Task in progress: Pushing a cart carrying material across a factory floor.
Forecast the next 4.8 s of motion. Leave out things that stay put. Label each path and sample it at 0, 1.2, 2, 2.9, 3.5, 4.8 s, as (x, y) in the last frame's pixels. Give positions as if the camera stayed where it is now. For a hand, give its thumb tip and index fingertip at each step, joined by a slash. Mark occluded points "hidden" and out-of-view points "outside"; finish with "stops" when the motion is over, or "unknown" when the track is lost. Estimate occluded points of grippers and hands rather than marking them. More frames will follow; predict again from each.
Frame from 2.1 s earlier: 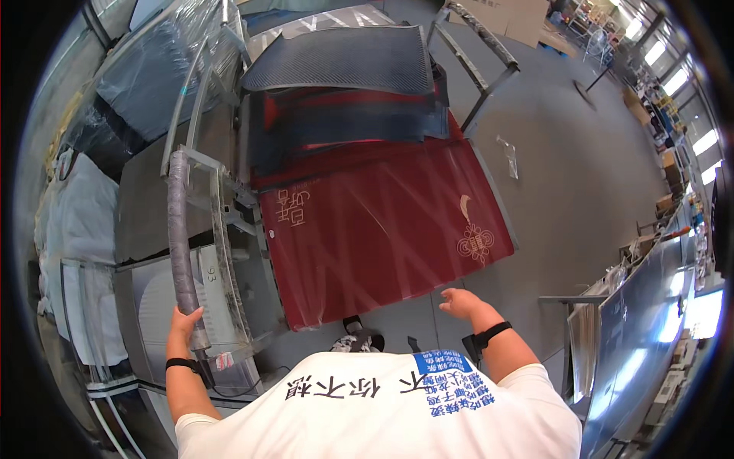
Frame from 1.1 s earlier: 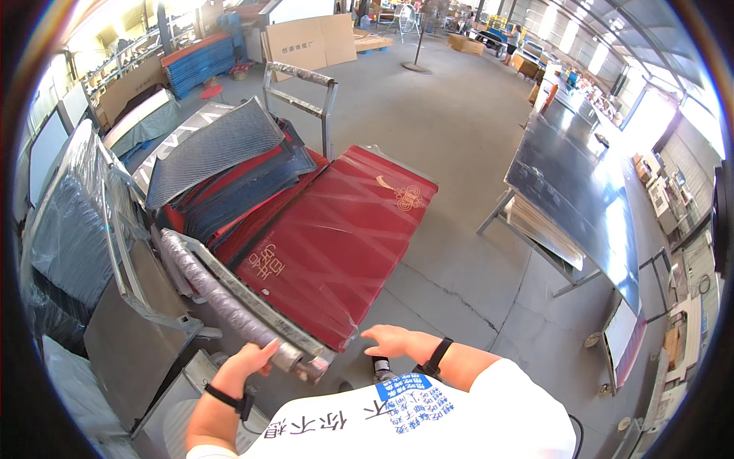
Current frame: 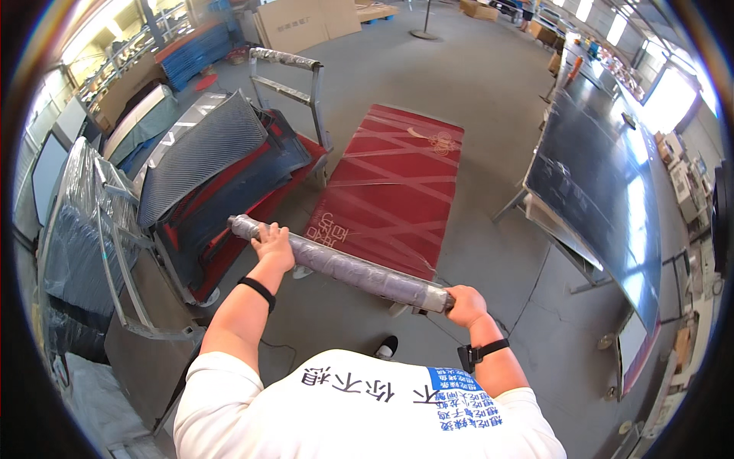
red platform cart with wrapped handle: (392, 193) (408, 90) (429, 51) (437, 32) (450, 23) (474, 14)
left hand: (288, 255)/(285, 229) (370, 115)/(367, 103) (378, 65)/(375, 60) (383, 39)/(383, 34) (410, 27)/(409, 24) (452, 15)/(451, 13)
right hand: (450, 308)/(442, 295) (487, 147)/(486, 146) (466, 92)/(464, 90) (446, 53)/(445, 55) (464, 42)/(463, 43) (490, 29)/(490, 29)

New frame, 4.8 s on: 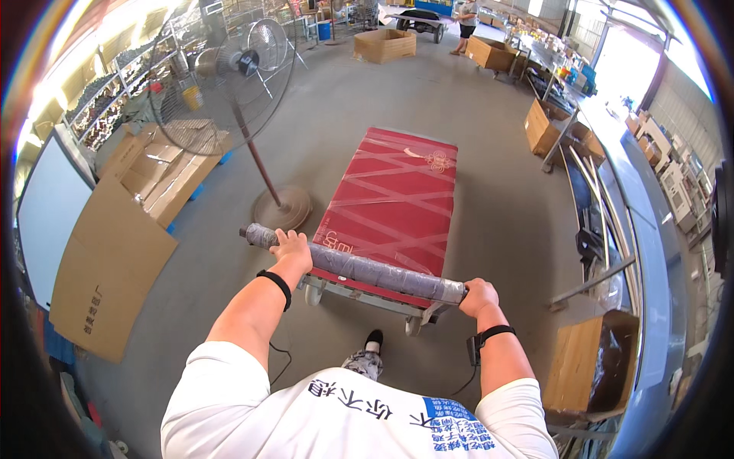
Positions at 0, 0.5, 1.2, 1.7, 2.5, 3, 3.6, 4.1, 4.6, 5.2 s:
red platform cart with wrapped handle: (390, 210) (408, 132) (434, 79) (441, 65) (444, 45) (442, 37) (444, 29) (439, 25) (437, 23) (430, 21)
left hand: (303, 266)/(299, 241) (344, 168)/(340, 155) (397, 101)/(393, 95) (422, 82)/(418, 76) (435, 55)/(432, 53) (436, 46)/(433, 43) (434, 35)/(431, 33) (427, 30)/(425, 29) (416, 27)/(415, 25) (404, 23)/(403, 22)
right hand: (464, 300)/(463, 292) (470, 200)/(467, 198) (486, 122)/(484, 121) (494, 101)/(493, 99) (490, 70)/(489, 68) (484, 58)/(483, 57) (475, 46)/(476, 46) (467, 41)/(468, 41) (453, 35)/(456, 35) (440, 31)/(443, 31)

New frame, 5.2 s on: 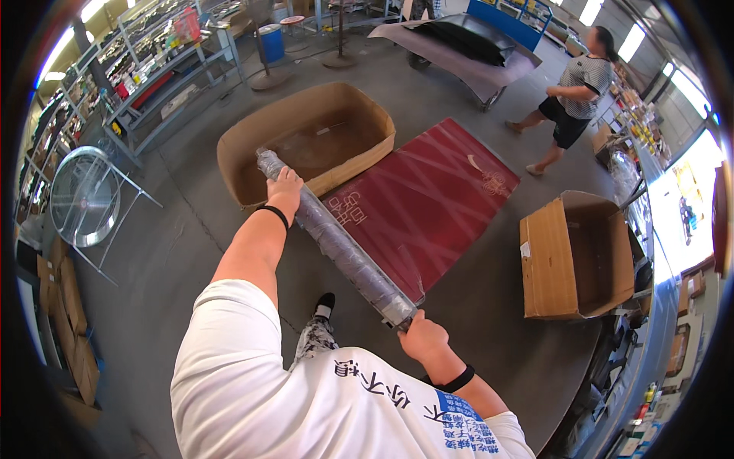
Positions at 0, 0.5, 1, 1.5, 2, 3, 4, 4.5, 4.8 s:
red platform cart with wrapped handle: (413, 207) (392, 159) (393, 139) (405, 130) (404, 119) (413, 113) (434, 114) (438, 109) (437, 108)
left hand: (294, 196)/(299, 182) (279, 149)/(290, 136) (284, 115)/(294, 102) (301, 112)/(309, 99) (325, 106)/(332, 92) (342, 101)/(349, 86) (349, 98)/(356, 87) (358, 96)/(366, 85) (363, 96)/(368, 85)
right hand: (402, 331)/(423, 319) (339, 285)/(359, 278) (318, 230)/(339, 229) (333, 219)/(353, 226) (361, 207)/(381, 209) (384, 194)/(400, 193) (394, 190)/(408, 191) (405, 186)/(420, 187) (409, 189)/(423, 187)

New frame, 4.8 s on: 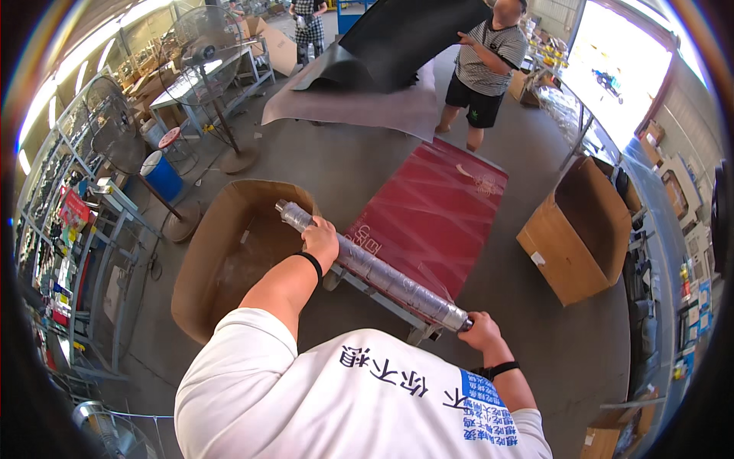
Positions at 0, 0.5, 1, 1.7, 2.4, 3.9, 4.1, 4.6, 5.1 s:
red platform cart with wrapped handle: (430, 219) (431, 223) (432, 226) (433, 231) (432, 235) (415, 238) (415, 238) (413, 231) (407, 233)
left hand: (326, 242)/(321, 222) (325, 250)/(322, 219) (322, 254)/(318, 222) (320, 255)/(316, 224) (318, 257)/(315, 228) (323, 252)/(320, 231) stops

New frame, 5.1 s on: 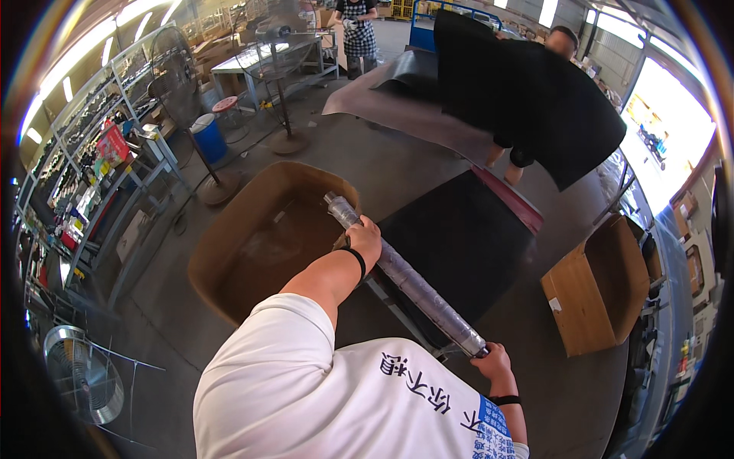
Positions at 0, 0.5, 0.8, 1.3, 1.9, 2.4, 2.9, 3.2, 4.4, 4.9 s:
red platform cart with wrapped handle: (451, 249) (454, 249) (473, 255) (467, 251) (457, 248) stops

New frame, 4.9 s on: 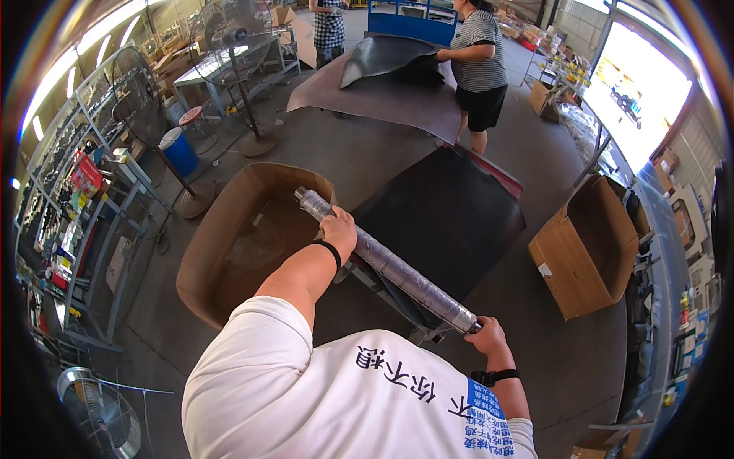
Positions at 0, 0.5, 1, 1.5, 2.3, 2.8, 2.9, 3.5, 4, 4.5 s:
red platform cart with wrapped handle: (432, 227) (433, 226) (434, 225) (440, 226) (452, 226) (451, 225) (446, 225) (433, 225) stops

